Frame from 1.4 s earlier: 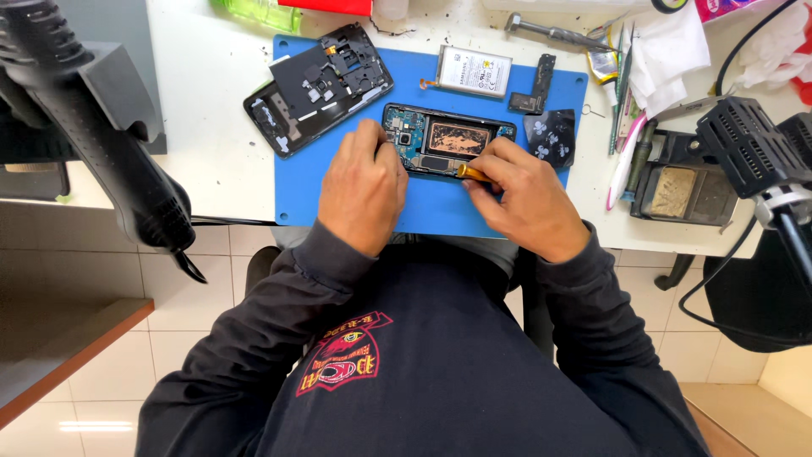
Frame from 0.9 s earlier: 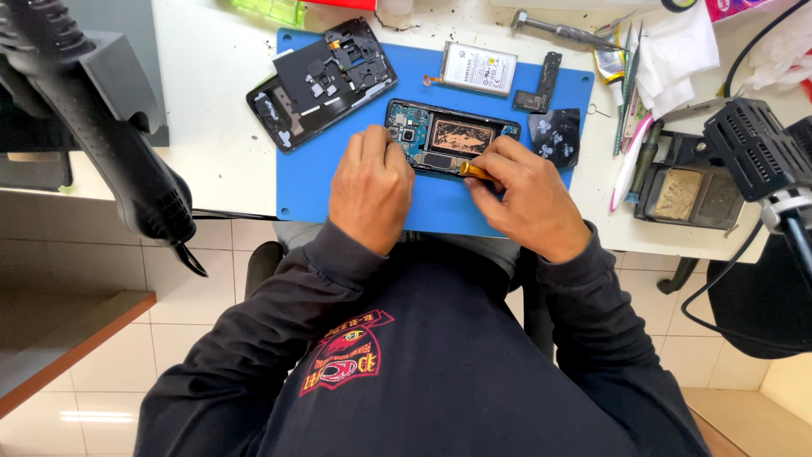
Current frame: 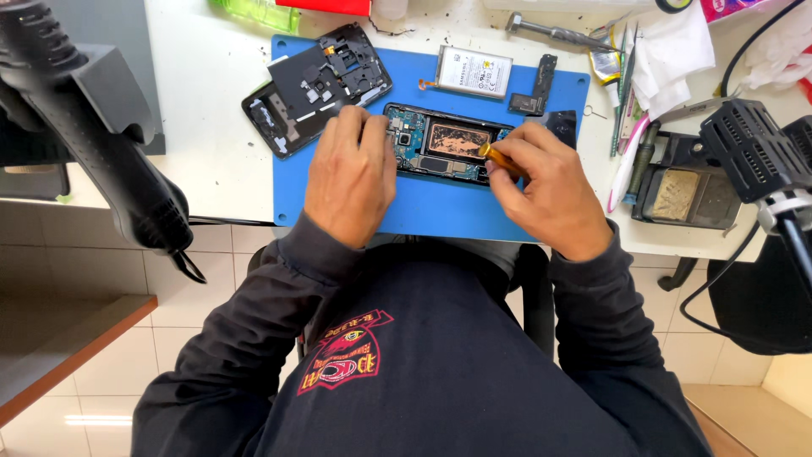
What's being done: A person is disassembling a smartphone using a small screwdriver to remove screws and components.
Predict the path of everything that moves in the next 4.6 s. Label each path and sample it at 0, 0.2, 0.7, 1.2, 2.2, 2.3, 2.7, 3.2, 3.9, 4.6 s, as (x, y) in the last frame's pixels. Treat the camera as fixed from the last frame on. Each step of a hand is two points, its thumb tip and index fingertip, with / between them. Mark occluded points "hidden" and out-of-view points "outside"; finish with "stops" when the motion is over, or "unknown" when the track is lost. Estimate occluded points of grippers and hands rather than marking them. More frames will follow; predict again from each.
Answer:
gold precision screwdriver: (500, 159) (519, 139) (527, 137) (527, 135) (538, 141) (534, 145) (531, 141) (530, 139) (576, 117) (571, 124)
left hand: (383, 141)/(383, 128) (372, 131)/(379, 118) (385, 126)/(387, 118) (372, 111)/(379, 132) (427, 126)/(417, 129) (438, 136)/(428, 139) (491, 147)/(485, 158) (494, 154)/(485, 163) (477, 147)/(471, 155) (464, 198)/(471, 142)
right hand: (496, 163)/(489, 155) (511, 141)/(510, 130) (516, 145)/(516, 128) (513, 146)/(517, 134) (533, 145)/(520, 138) (527, 149)/(518, 142) (524, 149)/(516, 141) (525, 150)/(516, 138) (558, 131)/(545, 123) (559, 116)/(630, 65)

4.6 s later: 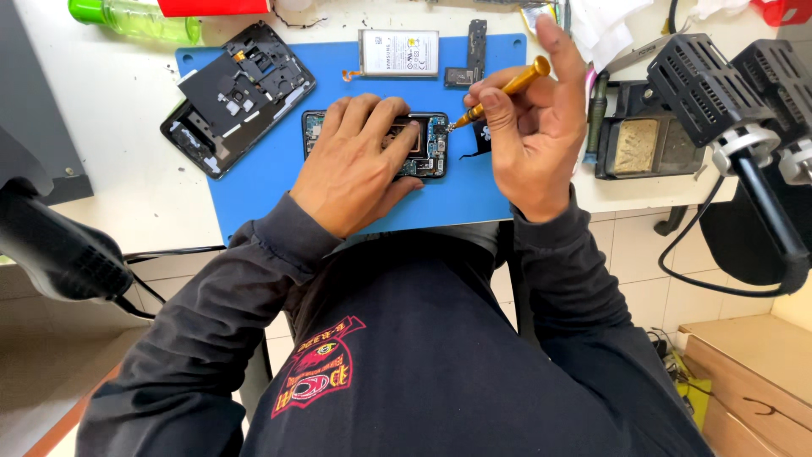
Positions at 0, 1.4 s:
gold precision screwdriver: (500, 94) (442, 138)
opened smartphone with exposed circuit board: (374, 143) (356, 143)
left hand: (418, 187)/(410, 129) (402, 175)/(392, 132)
right hand: (487, 88)/(547, 20) (449, 132)/(447, 121)

